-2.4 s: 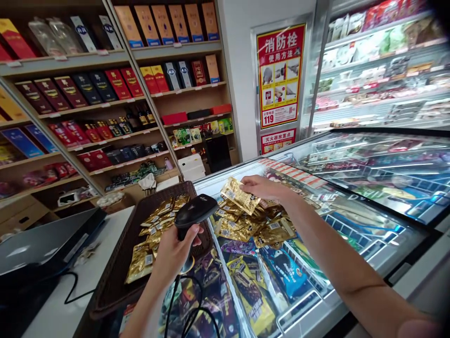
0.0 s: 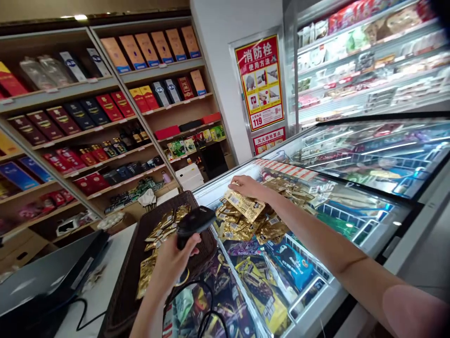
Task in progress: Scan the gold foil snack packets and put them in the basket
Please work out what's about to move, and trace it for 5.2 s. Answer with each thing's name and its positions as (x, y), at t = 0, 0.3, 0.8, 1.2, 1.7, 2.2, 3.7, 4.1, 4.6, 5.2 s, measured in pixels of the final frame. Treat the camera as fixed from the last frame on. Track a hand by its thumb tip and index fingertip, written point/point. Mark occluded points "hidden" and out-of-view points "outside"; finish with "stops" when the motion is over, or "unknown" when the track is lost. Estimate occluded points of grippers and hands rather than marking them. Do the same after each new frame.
black handheld barcode scanner: (193, 223) (205, 226) (205, 227) (179, 225) (124, 243) (107, 251) (180, 225) (183, 225) (168, 227) (140, 243)
gold foil snack packet: (244, 205) (246, 205) (247, 202) (250, 196) hidden hidden hidden hidden hidden hidden
gold foil snack packet: hidden hidden hidden hidden hidden (171, 249) (223, 199) (225, 199) hidden hidden
left hand: (198, 234)/(196, 239) (209, 240)/(206, 244) (209, 242)/(206, 247) (182, 237)/(182, 240) (136, 243)/(136, 254) (116, 251)/(123, 261) (185, 233)/(186, 238) (188, 234)/(188, 240) (174, 231)/(174, 235) (148, 249)/(147, 255)
right hand: (229, 186)/(233, 189) (231, 187)/(235, 191) (234, 185)/(237, 189) (254, 183)/(251, 178) (224, 204)/(219, 200) (170, 252)/(179, 233) (225, 196)/(228, 200) (227, 195)/(228, 200) (264, 174)/(266, 172) (220, 208)/(223, 206)

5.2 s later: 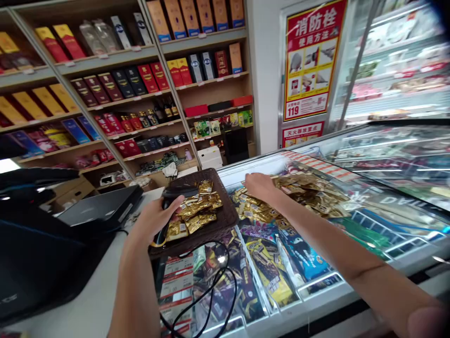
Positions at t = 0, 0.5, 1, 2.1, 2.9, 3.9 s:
black handheld barcode scanner: (177, 194) (164, 195) (185, 185) (219, 191) (161, 200) (195, 184)
gold foil snack packet: hidden (196, 205) (207, 191) (264, 183) hidden hidden
left hand: (184, 200)/(180, 206) (172, 199)/(171, 207) (192, 192)/(190, 198) (224, 199)/(220, 206) (172, 204)/(167, 213) (199, 189)/(201, 195)
right hand: (244, 184)/(247, 184) (198, 211)/(204, 199) (213, 189)/(217, 193) (261, 179)/(268, 182) (228, 196)/(230, 196) (236, 188)/(237, 191)

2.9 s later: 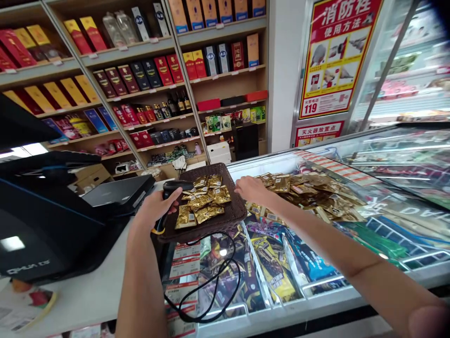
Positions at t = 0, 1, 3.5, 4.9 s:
black handheld barcode scanner: (174, 188) (207, 175) (184, 182) (223, 183)
left hand: (184, 192)/(179, 200) (212, 180)/(212, 186) (190, 186)/(190, 192) (228, 189)/(222, 196)
right hand: (237, 190)/(239, 190) (246, 182)/(247, 185) unknown

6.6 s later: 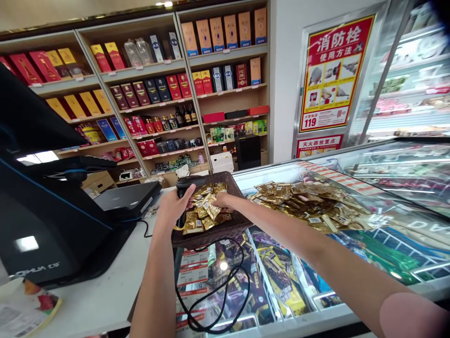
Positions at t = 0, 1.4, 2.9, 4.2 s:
black handheld barcode scanner: (188, 184) (225, 183) (181, 187) (198, 188)
left hand: (196, 187)/(193, 196) (231, 190)/(226, 195) (188, 187)/(186, 197) (206, 189)/(202, 197)

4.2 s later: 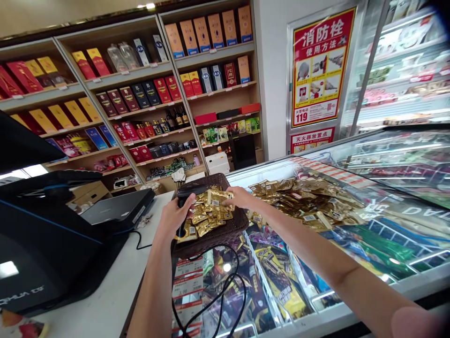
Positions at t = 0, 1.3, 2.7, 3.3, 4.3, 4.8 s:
black handheld barcode scanner: (187, 195) (203, 191) (183, 192) (179, 194) (212, 190) (215, 190)
gold foil snack packet: (219, 198) (232, 179) hidden hidden hidden hidden
gold foil snack packet: hidden hidden hidden (203, 214) (248, 180) (251, 180)
left hand: (195, 197)/(193, 204) (209, 194)/(207, 201) (188, 195)/(188, 203) (185, 196)/(187, 203) (218, 195)/(215, 202) (221, 195)/(217, 203)
right hand: (222, 204)/(225, 197) (240, 176)/(237, 172) (260, 183)/(261, 179) (212, 224)/(211, 209) (251, 182)/(253, 184) (252, 181)/(254, 182)

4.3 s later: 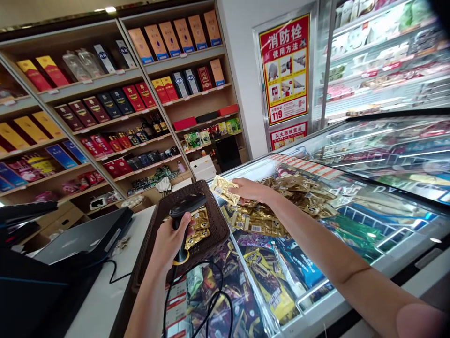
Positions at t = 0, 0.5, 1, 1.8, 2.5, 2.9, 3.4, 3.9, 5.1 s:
black handheld barcode scanner: (186, 207) (189, 207) (163, 211) (148, 217) (169, 206) (190, 207) (191, 207) (172, 209) (163, 219)
gold foil snack packet: hidden hidden hidden (189, 232) (230, 190) (233, 189) (233, 189) hidden hidden
left hand: (191, 214)/(191, 219) (194, 213)/(193, 221) (170, 216)/(170, 222) (154, 220)/(159, 226) (176, 211)/(178, 216) (195, 215)/(195, 220) (197, 214)/(197, 222) (178, 215)/(179, 219) (170, 221)/(173, 227)
right hand: (227, 192)/(230, 193) (230, 190)/(232, 190) (245, 200)/(245, 193) (197, 243)/(191, 229) (233, 190)/(234, 190) (236, 189)/(235, 187) (237, 188)/(236, 188) unknown

